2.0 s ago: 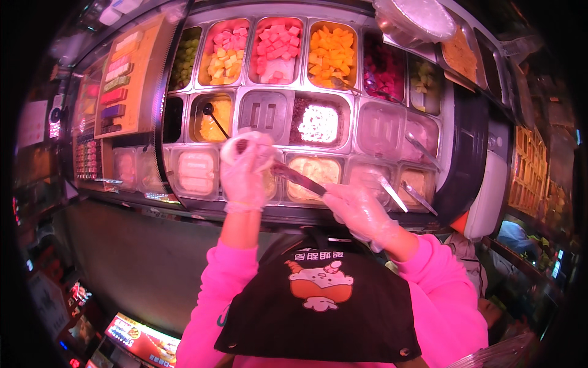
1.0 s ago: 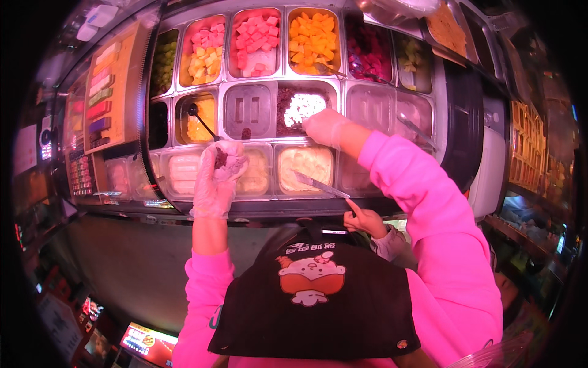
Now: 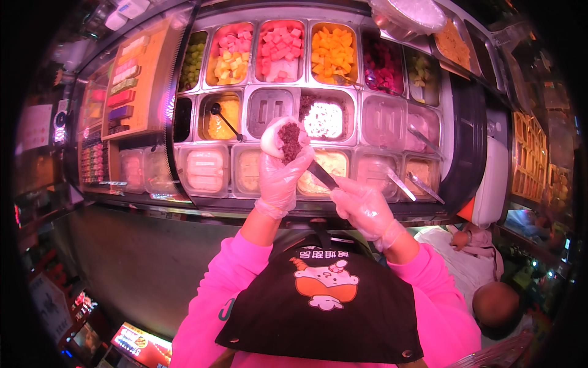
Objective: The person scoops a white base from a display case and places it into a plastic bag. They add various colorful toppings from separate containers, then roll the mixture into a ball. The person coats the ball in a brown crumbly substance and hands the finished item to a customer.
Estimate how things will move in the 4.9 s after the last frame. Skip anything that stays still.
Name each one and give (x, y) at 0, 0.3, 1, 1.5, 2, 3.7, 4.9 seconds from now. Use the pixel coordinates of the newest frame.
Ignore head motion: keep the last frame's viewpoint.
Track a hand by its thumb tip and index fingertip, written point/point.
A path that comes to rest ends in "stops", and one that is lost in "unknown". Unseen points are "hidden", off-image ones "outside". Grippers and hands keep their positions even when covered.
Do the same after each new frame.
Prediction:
white dessert base with toppings: (284, 139) (262, 140) (253, 145) (256, 146) (249, 147) (279, 130) (262, 153)
metal red bean spatula: (321, 173) (316, 173) (308, 166) (295, 174) (310, 157) (325, 156) (333, 119)
left hand: (311, 153)/(292, 122) (281, 144)/(267, 126) (263, 149)/(252, 130) (256, 144)/(260, 129) (223, 144)/(248, 133) (308, 137)/(285, 114) (270, 151)/(265, 143)
right hand: (334, 192)/(325, 180) (338, 201)/(334, 177) (328, 193)/(320, 175) (319, 198)/(307, 183) (332, 178)/(323, 166) (345, 191)/(335, 170) (347, 126)/(344, 131)

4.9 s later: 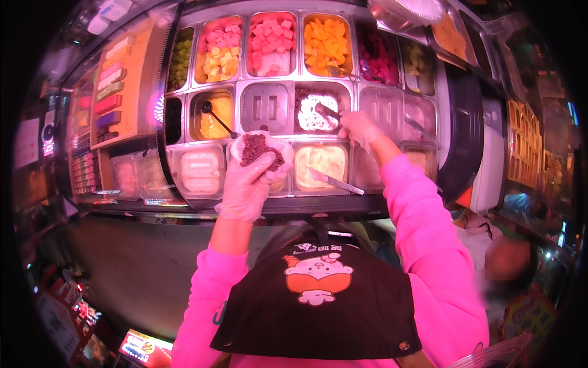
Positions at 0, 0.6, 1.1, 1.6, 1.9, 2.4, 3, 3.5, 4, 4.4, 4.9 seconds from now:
white dessert base with toppings: (261, 153) (256, 170) (266, 196) (276, 194) (307, 186) (287, 190) (260, 169) (252, 165) (275, 158) (288, 147) (289, 166)
metal cream spatula: (335, 182) (325, 185) (332, 208) (354, 242) (353, 308) (350, 350) (317, 278) (327, 206) (361, 227) (392, 305) (407, 301)
left hand: (268, 150)/(263, 142) (257, 160)/(255, 153) (236, 186)/(261, 178) (238, 183)/(272, 173) (256, 170)/(311, 160) (236, 176)/(283, 157) (215, 169)/(254, 146) (205, 165)/(239, 139) (226, 156)/(265, 132) (226, 145)/(270, 122) (235, 158)/(283, 135)
right hand: (343, 118)/(340, 124) (338, 188)/(344, 188) (334, 192)/(334, 192) (351, 197)/(347, 193) (334, 221)/(333, 197) (348, 222)/(343, 203) (338, 211)/(329, 203) (331, 195)/(331, 198) (361, 196)/(356, 184) (360, 217)/(353, 200) (377, 201)/(372, 184)

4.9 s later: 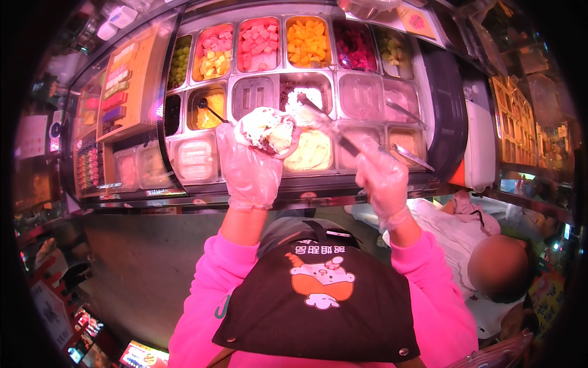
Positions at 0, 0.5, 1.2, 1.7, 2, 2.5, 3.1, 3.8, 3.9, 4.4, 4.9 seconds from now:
white dessert base with toppings: (267, 132) (265, 136) (243, 148) (242, 146) (264, 137) (264, 115) (265, 109) (257, 103) (264, 109) (254, 124) (245, 120)
metal cream spatula: (333, 134) (316, 158) (312, 166) (321, 167) (301, 150) (312, 144) (320, 106) (323, 122) (299, 123) (294, 99) (327, 150)
left hand: (219, 123)/(262, 106) (215, 132)/(258, 112) (194, 154)/(229, 127) (219, 161)/(238, 123) (246, 136)/(269, 116) (211, 114)/(250, 101) (210, 102)/(254, 83) (212, 90)/(255, 80) (217, 89)/(265, 84) (207, 103)/(258, 97) (205, 107)/(238, 97)
right hand: (355, 163)/(348, 147) (344, 177)/(336, 169) (325, 176)/(325, 178) (338, 175)/(335, 174) (332, 180)/(325, 157) (345, 179)/(339, 154) (349, 130)/(340, 119) (359, 141)/(353, 125) (348, 133)/(335, 114) (336, 97)/(320, 97) (349, 155)/(349, 160)

